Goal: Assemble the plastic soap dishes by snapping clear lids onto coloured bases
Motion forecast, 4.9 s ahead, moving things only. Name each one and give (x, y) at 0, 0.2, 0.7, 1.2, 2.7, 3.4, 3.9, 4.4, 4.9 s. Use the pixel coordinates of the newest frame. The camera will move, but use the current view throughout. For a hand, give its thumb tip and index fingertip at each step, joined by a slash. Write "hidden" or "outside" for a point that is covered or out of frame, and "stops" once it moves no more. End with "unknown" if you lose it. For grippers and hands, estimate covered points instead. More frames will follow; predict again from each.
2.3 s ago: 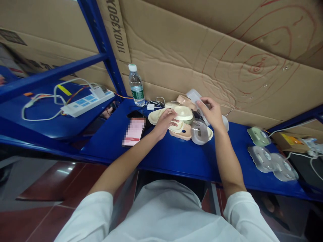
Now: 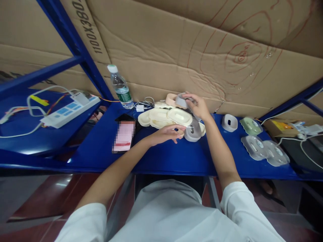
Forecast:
grey slotted soap dish base: (184, 101) (186, 102) (204, 111) (209, 118) (220, 120) (214, 118) stops
grey slotted soap dish base: (230, 122) (230, 122) (230, 122) (230, 122) (230, 122) (196, 107) (178, 99) (183, 100) (183, 100)
clear lid with sticker: (254, 146) (254, 146) (254, 146) (254, 146) (254, 146) (254, 146) (254, 146) (234, 150) (218, 154)
grey slotted soap dish base: (254, 149) (254, 149) (254, 149) (254, 149) (254, 149) (254, 149) (254, 149) (243, 144) (217, 156)
left hand: (182, 136)/(186, 130) (183, 139)/(187, 133) (183, 141)/(188, 135) (183, 140)/(187, 135) (183, 141)/(187, 135) (183, 140)/(187, 135) (182, 139)/(186, 134) (184, 142)/(188, 138) (187, 144)/(190, 141)
right hand: (185, 99)/(181, 97) (192, 96)/(189, 94) (207, 112)/(206, 111) (212, 115)/(210, 110) (221, 118)/(224, 117) unknown

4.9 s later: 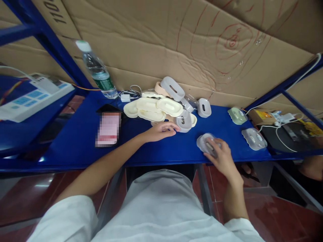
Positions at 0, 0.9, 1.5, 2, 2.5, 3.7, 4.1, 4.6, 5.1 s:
grey slotted soap dish base: (206, 145) (170, 151) (150, 134) (146, 129) (143, 129) (146, 127) stops
cream oval tray: hidden (171, 152) (162, 149) (232, 129) (213, 122) stops
clear lid with sticker: (254, 138) (254, 138) (254, 138) (254, 138) (254, 138) hidden (171, 158) (175, 146) (176, 145)
grey slotted soap dish base: (254, 140) (254, 140) (254, 140) (254, 140) (254, 140) hidden (169, 160) (148, 154) (160, 160)
cream oval tray: hidden hidden hidden hidden hidden hidden (168, 161) (149, 154) (147, 171)
left hand: (177, 134)/(180, 131) (163, 163)/(168, 158) (146, 144)/(149, 138) (137, 142)/(141, 134) (140, 144)/(142, 135) (152, 153)/(154, 142) (167, 171)/(158, 142) (142, 165)/(134, 138) (160, 187)/(154, 146)
right hand: (206, 152)/(207, 140) (206, 151)/(208, 140) (169, 166)/(162, 158) (223, 146)/(226, 143) (218, 136)/(217, 132) unknown

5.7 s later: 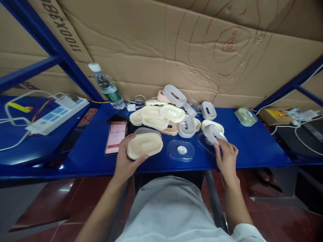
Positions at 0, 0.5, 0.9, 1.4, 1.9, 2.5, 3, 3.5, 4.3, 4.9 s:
grey slotted soap dish base: (214, 135) (207, 129) stops
cream oval tray: (144, 145) (147, 139) stops
clear lid with sticker: (246, 116) (246, 116) (244, 115) (242, 118) (217, 122) (174, 129) (157, 111) stops
green soap dish base: (246, 118) (246, 118) (243, 117) (241, 120) (217, 137) (157, 180) (149, 181) (199, 142) (210, 119) (210, 119)
cream oval tray: hidden hidden hidden hidden hidden (161, 174) (157, 175) (161, 177) (165, 182) (212, 109)
left hand: (148, 153)/(135, 136) (144, 145)/(139, 130) (145, 147)/(142, 134) (146, 148)/(144, 135) (178, 206)/(164, 160) (164, 197)/(168, 172) (155, 205)/(166, 175) unknown
right hand: (215, 145)/(213, 139) (221, 135)/(217, 125) (235, 122)/(246, 116) (237, 121)/(249, 119) unknown

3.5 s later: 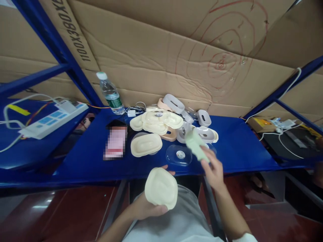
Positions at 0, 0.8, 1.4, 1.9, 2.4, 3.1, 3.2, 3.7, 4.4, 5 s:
cream oval tray: (146, 145) (146, 145) (146, 145) (146, 145) (144, 140) (148, 105) (146, 108) (139, 107) (136, 114) (136, 114)
green soap dish base: (197, 145) (206, 125) stops
cream oval tray: (160, 182) (164, 186) (207, 116) stops
right hand: (200, 161)/(196, 150) (168, 213)/(162, 193) (207, 119)/(206, 115) (195, 145)/(193, 134) (193, 162)/(185, 157) (195, 160)/(189, 154) stops

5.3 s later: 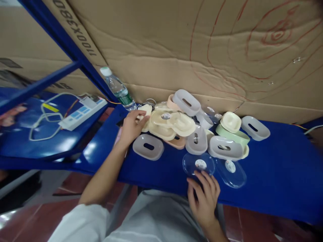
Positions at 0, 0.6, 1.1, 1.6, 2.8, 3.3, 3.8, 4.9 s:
grey slotted soap dish base: (148, 147) (148, 147) (148, 147) (144, 147) (165, 161) (166, 158) stops
cream oval tray: (144, 116) (181, 159) (171, 174) (163, 171) (163, 173) (163, 163) (164, 155) (163, 157)
left hand: (147, 117)/(146, 115) (179, 189)/(188, 188) (151, 172)/(160, 163) (145, 159)/(152, 154) (157, 174)/(162, 165) unknown
right hand: (193, 187)/(188, 182) (188, 187)/(179, 176) (178, 195)/(175, 191) (174, 190)/(167, 186) unknown

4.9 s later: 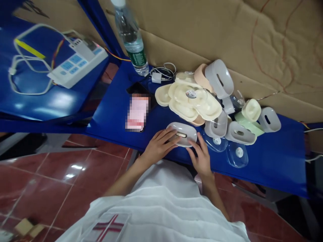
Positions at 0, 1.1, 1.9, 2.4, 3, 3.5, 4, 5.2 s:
grey slotted soap dish base: (181, 134) (183, 134) (179, 138) (180, 139) (183, 140) (185, 138) (187, 142) (282, 152)
clear lid with sticker: (215, 141) (215, 141) (193, 142) (181, 137) (184, 139) (185, 138) (187, 141) (283, 152)
left hand: (175, 145)/(181, 138) (178, 146)/(182, 142) (168, 147)/(171, 129) (172, 148)/(174, 128) (175, 150)/(178, 129) (175, 148)/(181, 128) (174, 150)/(182, 133) (206, 144)/(213, 138)
right hand: (189, 148)/(187, 140) (191, 150)/(189, 142) (193, 155)/(195, 144) (181, 150)/(180, 140) (186, 152)/(188, 141) (188, 151)/(191, 139) (189, 154)/(190, 143) (239, 148)/(249, 139)

